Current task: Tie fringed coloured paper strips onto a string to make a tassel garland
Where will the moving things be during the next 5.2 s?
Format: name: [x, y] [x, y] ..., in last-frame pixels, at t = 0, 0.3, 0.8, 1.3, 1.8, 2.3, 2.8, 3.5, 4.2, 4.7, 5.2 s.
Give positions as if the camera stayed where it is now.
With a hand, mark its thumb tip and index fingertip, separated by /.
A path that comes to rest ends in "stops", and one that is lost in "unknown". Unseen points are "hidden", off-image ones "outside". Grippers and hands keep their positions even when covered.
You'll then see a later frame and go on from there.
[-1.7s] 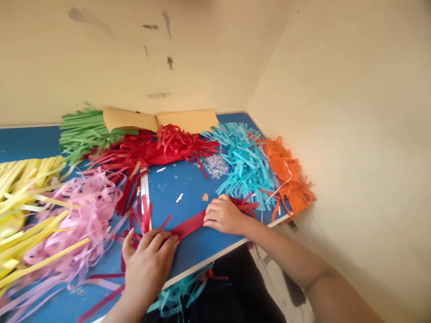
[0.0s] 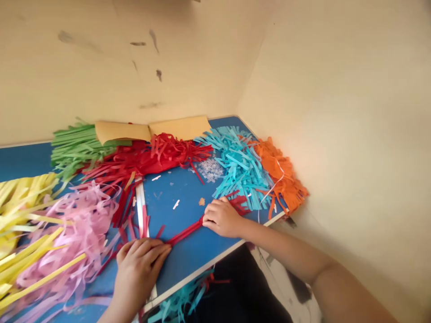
red fringed paper strip: [186, 232] [186, 231] [185, 229] [184, 231] [183, 237] [183, 236] [186, 230] [189, 297] [151, 292] [165, 296] [169, 292]
left hand: [165, 249]/[171, 248] [169, 240]/[166, 247] [167, 239]/[170, 238] [175, 237]/[181, 237] [164, 252]/[171, 249] [168, 243]/[168, 248] [178, 239]/[182, 239] [169, 289]/[177, 283] [143, 274]/[153, 274] [148, 267]/[158, 270] [164, 270]/[168, 267]
right hand: [203, 222]/[206, 223] [203, 218]/[207, 221] [200, 216]/[207, 215] [189, 226]/[195, 227] [196, 225]/[199, 226] [197, 223]/[200, 223] [192, 227]/[197, 229] [181, 290]/[187, 278] [168, 210]/[168, 208] [165, 204]/[166, 203] [207, 202]/[207, 206]

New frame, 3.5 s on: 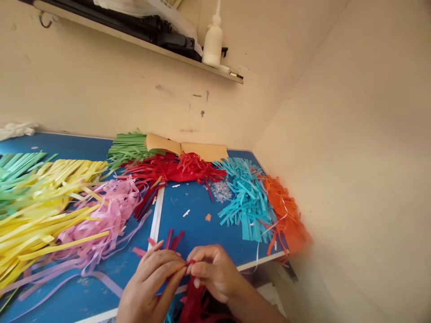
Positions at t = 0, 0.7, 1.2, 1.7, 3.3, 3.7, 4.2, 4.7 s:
red fringed paper strip: [193, 283] [163, 270] [168, 283] [172, 280] hidden [182, 285] [176, 292] [178, 293]
left hand: [180, 269]/[186, 268] [162, 252]/[165, 258] [163, 251]/[165, 260] [174, 258]/[174, 261] unknown
right hand: [190, 271]/[191, 271] [183, 212]/[183, 211] [182, 207]/[182, 207] [222, 210]/[220, 214] [262, 268]/[259, 267] [199, 272]/[204, 263] [196, 271]/[200, 270] [200, 273]/[198, 274]

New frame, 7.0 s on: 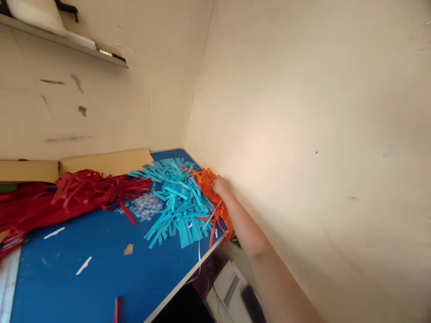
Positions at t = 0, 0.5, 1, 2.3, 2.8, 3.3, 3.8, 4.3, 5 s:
white string: [205, 224] [209, 227] [157, 275] outside [155, 301] [208, 226] stops
right hand: [212, 180]/[214, 180] [221, 174]/[221, 176] [133, 308]/outside outside [164, 266]/[168, 274] [175, 204]/[177, 200] outside outside unknown

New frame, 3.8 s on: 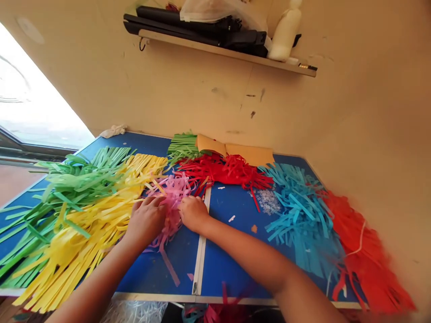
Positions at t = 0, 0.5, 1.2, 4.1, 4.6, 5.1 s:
lilac fringed paper strip: [164, 239] [171, 229] [171, 234] [219, 235] [224, 247] [225, 236]
bunch of pink fringed paper: [169, 202] [173, 200] [170, 203] [143, 191] stops
left hand: [164, 210]/[168, 210] [176, 208]/[178, 211] [175, 211]/[175, 209] [174, 233]/[173, 237] [208, 262]/[192, 260] [223, 264]/[229, 256]
right hand: [179, 209]/[179, 210] [182, 207]/[182, 207] [166, 214]/[178, 216] [233, 248]/[228, 239] [238, 258]/[238, 258] [257, 262]/[266, 264]

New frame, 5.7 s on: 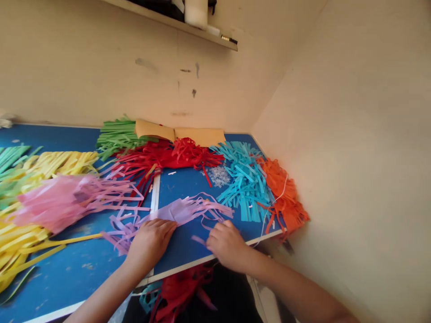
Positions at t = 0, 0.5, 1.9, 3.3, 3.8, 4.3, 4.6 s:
lilac fringed paper strip: [172, 214] [180, 223] [180, 223] [181, 219] [184, 216] [180, 219] [182, 216]
left hand: [175, 225]/[177, 225] [176, 243]/[186, 240] [172, 230]/[177, 232] [172, 219]/[163, 228] [169, 219]/[177, 221] [175, 222]/[177, 219] [177, 216]/[177, 219]
right hand: [208, 244]/[211, 248] [201, 250]/[194, 234] [193, 235]/[185, 225] [193, 215]/[198, 220] [196, 214]/[193, 215] [190, 218]/[192, 220] [187, 217]/[190, 213]

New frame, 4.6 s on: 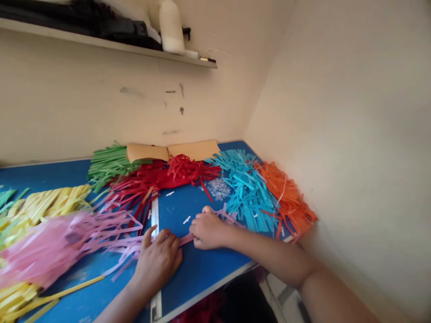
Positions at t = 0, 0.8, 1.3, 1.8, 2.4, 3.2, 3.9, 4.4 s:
lilac fringed paper strip: [187, 239] [186, 242] [189, 241] [183, 240] [187, 242] [187, 268] [196, 295] [170, 294]
left hand: [181, 241]/[181, 244] [172, 246]/[169, 251] [173, 246]/[184, 244] [178, 243]/[183, 245] [174, 245]/[170, 250] [172, 265]/[188, 259] [192, 283]/[197, 277] [157, 288]/[161, 279]
right hand: [192, 240]/[195, 234] [201, 234]/[204, 236] [195, 240]/[199, 240] [188, 239]/[191, 241] [200, 232]/[204, 235] [188, 261]/[189, 257] [192, 277]/[192, 263] [150, 270]/[157, 263]

